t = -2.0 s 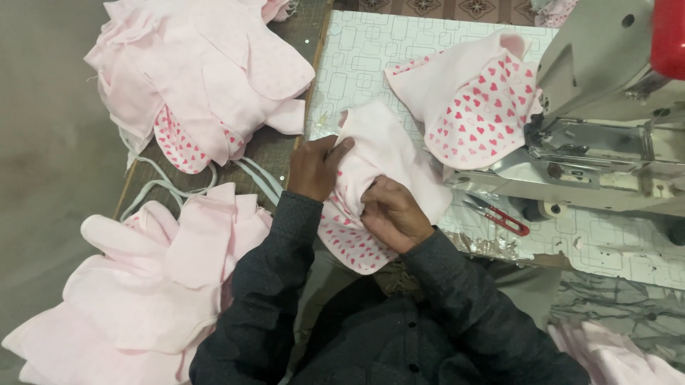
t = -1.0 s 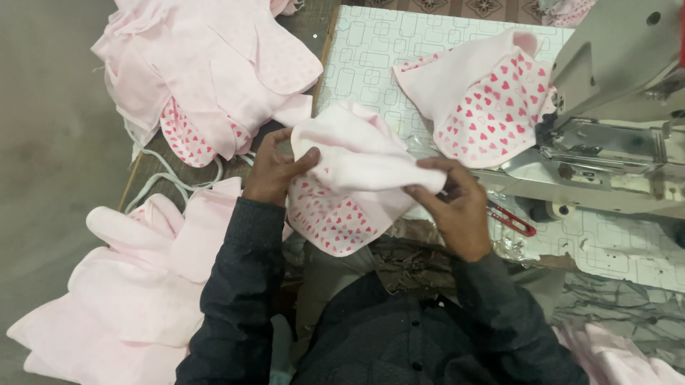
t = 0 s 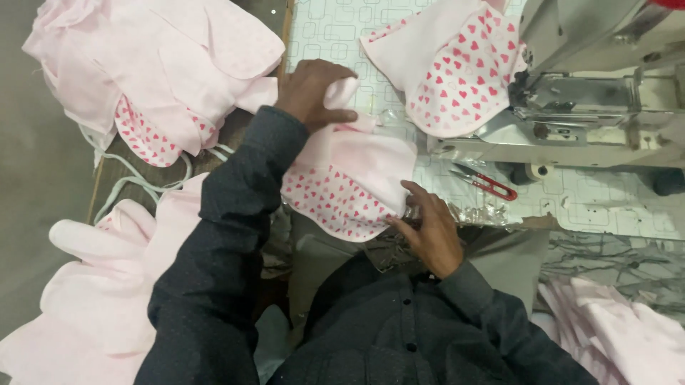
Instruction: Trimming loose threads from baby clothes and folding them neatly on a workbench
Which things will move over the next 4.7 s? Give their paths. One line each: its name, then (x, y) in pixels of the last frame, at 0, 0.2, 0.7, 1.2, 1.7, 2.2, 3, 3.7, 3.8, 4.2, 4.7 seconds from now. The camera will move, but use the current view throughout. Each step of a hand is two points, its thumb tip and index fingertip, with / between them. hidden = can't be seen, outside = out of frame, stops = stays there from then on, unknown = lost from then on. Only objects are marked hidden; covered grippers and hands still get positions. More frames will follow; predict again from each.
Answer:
pink heart-print baby jacket: (348, 176) (345, 177) (350, 179) (360, 176) (369, 164) (338, 216) (337, 170) (342, 155) (345, 158) (347, 168) (351, 159)
left hand: (353, 118)/(353, 77) (314, 86)/(309, 83) (296, 122)/(274, 87) (355, 173)/(354, 159) (347, 172)/(344, 156) (244, 213)/(259, 193) (300, 156)/(283, 144) (278, 118)/(266, 117) (271, 160)/(268, 158) (268, 191)/(284, 181) (295, 192)/(289, 184)
right hand: (388, 223)/(404, 183) (389, 213)/(401, 177) (414, 200)/(429, 181) (417, 207)/(427, 191) (464, 176)/(471, 160) (445, 201)/(447, 190) (389, 188)/(364, 168) (365, 177)/(363, 152) (382, 222)/(377, 211) (372, 259)/(361, 242) (396, 217)/(397, 209)

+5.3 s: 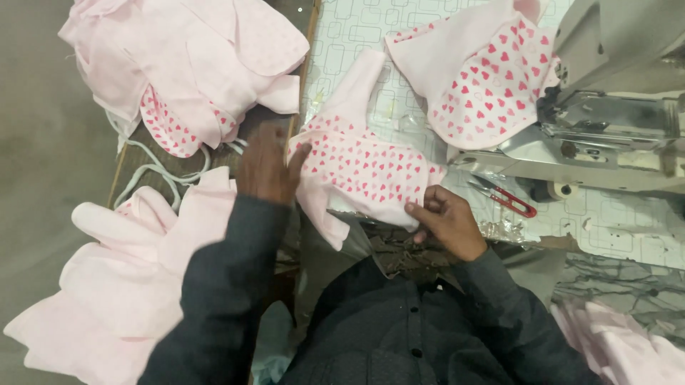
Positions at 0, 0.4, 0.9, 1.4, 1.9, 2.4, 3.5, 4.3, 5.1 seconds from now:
pink heart-print baby jacket: (362, 166) (354, 172) (346, 171) (351, 172) (360, 181) (354, 175) (367, 190) (351, 148) (351, 153)
left hand: (310, 147)/(283, 135) (276, 230)/(279, 190) (239, 237)/(238, 223) (246, 197)/(222, 175) (247, 197)/(233, 198) (224, 181)/(202, 164) (194, 152)/(193, 132) (245, 211)/(244, 200) (282, 168)/(274, 162)
right hand: (411, 209)/(415, 206) (415, 213)/(416, 196) (350, 262)/(356, 232) (401, 214)/(406, 204) (413, 250)/(429, 233) (435, 209)/(440, 203) (525, 203)/(519, 201) (402, 212)/(387, 205) (339, 208)/(337, 197)

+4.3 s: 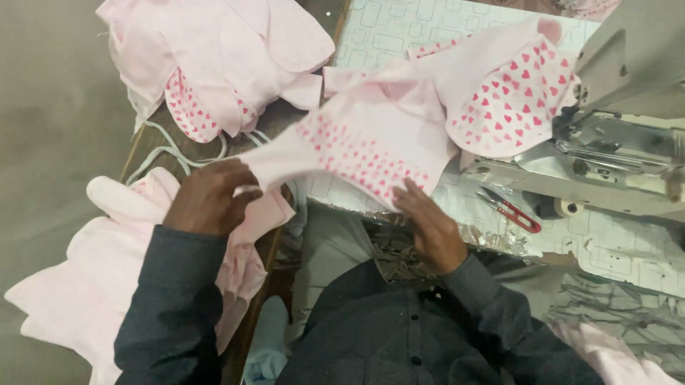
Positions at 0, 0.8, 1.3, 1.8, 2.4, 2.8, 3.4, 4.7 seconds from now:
pink heart-print baby jacket: (366, 144) (362, 153) (368, 160) (371, 165) (375, 169) (371, 166) (368, 162) (378, 170)
left hand: (257, 196)/(257, 185) (293, 161)/(285, 155) (379, 97)/(356, 77) (357, 140)/(359, 136) (351, 133)/(348, 115) (333, 154)/(332, 133) (360, 103)/(333, 96) (339, 107)/(338, 101)
right hand: (409, 211)/(395, 202) (347, 203)/(346, 193) (410, 166)/(422, 134) (416, 191)/(430, 159) (410, 206)/(407, 198) (405, 198)/(414, 185) (416, 194)/(407, 186) (425, 220)/(424, 201)

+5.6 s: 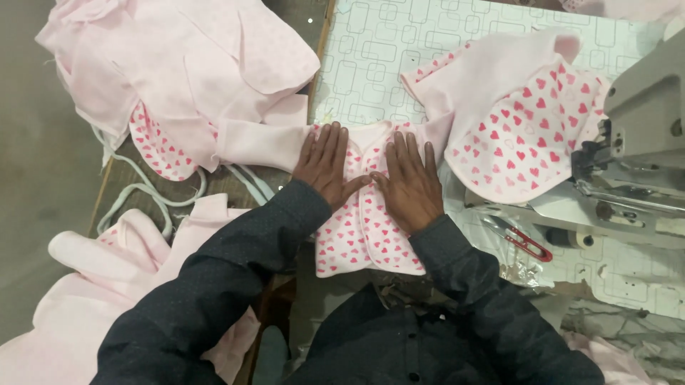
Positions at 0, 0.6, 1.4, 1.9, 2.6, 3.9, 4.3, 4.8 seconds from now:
pink heart-print baby jacket: (366, 198) (365, 198) (367, 196) (367, 196) (372, 192) (379, 198) (386, 196) (379, 215)
left hand: (372, 181)/(343, 131) (293, 122)/(283, 104) (287, 91)/(278, 60) (296, 161)/(278, 162) (379, 226)/(348, 218) (389, 249)/(385, 218) (437, 273)/(446, 228) (334, 228)/(320, 225)
right hand: (369, 174)/(388, 142) (407, 146)/(403, 122) (379, 165)/(392, 133) (442, 225)/(427, 210) (417, 269)/(425, 251) (445, 262)/(434, 249) (451, 270)/(446, 262) (426, 254)/(406, 233)

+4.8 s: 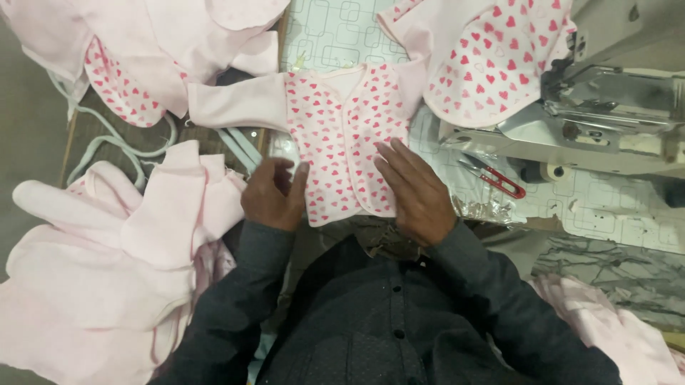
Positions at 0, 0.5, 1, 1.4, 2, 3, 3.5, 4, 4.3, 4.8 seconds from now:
pink heart-print baby jacket: (346, 144) (343, 144) (348, 141) (346, 143) (344, 137) (344, 145) (335, 121) stops
left hand: (305, 169)/(290, 166) (318, 202)/(292, 191) (346, 161)/(331, 117) (320, 99)/(320, 86) (346, 95)/(333, 99) (309, 81)/(302, 68) (310, 50)/(305, 34) (320, 136)/(300, 112) (301, 77)/(282, 39) (305, 83)/(296, 58)
right hand: (394, 181)/(374, 162) (350, 192)/(353, 154) (370, 120)/(366, 94) (381, 59)/(364, 52) (382, 61)/(363, 52) (365, 55)/(363, 44) (369, 36)/(374, 16) (333, 105)/(328, 78) (309, 141)/(318, 97) (375, 116)/(361, 95)

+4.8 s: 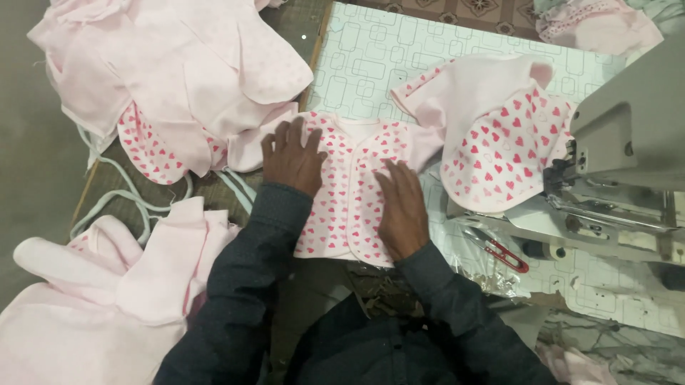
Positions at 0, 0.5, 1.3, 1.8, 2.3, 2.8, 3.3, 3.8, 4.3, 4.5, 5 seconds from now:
pink heart-print baby jacket: (353, 187) (353, 187) (353, 187) (353, 187) (353, 187) (353, 187) (353, 187) (344, 197) (343, 198) (340, 193) (333, 198)
heap of pink baby garments: (171, 80) (171, 80) (181, 67) (207, 12) (207, 22) stops
pale grey-green fabric cord: (152, 207) (152, 207) (152, 207) (152, 207) (152, 207) (231, 192) (126, 139) stops
left hand: (325, 154)/(318, 133) (276, 129)/(270, 118) (196, 81)/(114, 53) (218, 8)/outside (269, 101)/(228, 100) (246, 217)/(241, 202) (235, 110)/(206, 113) (205, 97)/(194, 95) (338, 152)/(336, 140) (379, 186)/(371, 150) (359, 221)/(361, 169)
right hand: (391, 194)/(378, 173) (398, 161)/(397, 127) (379, 155)/(381, 134) (388, 202)/(381, 187) (327, 243)/(320, 231) (355, 269)/(346, 254) (360, 276)/(361, 257) (351, 275)/(348, 249) (405, 192)/(400, 171) (418, 161)/(415, 129) (387, 222)/(400, 206)

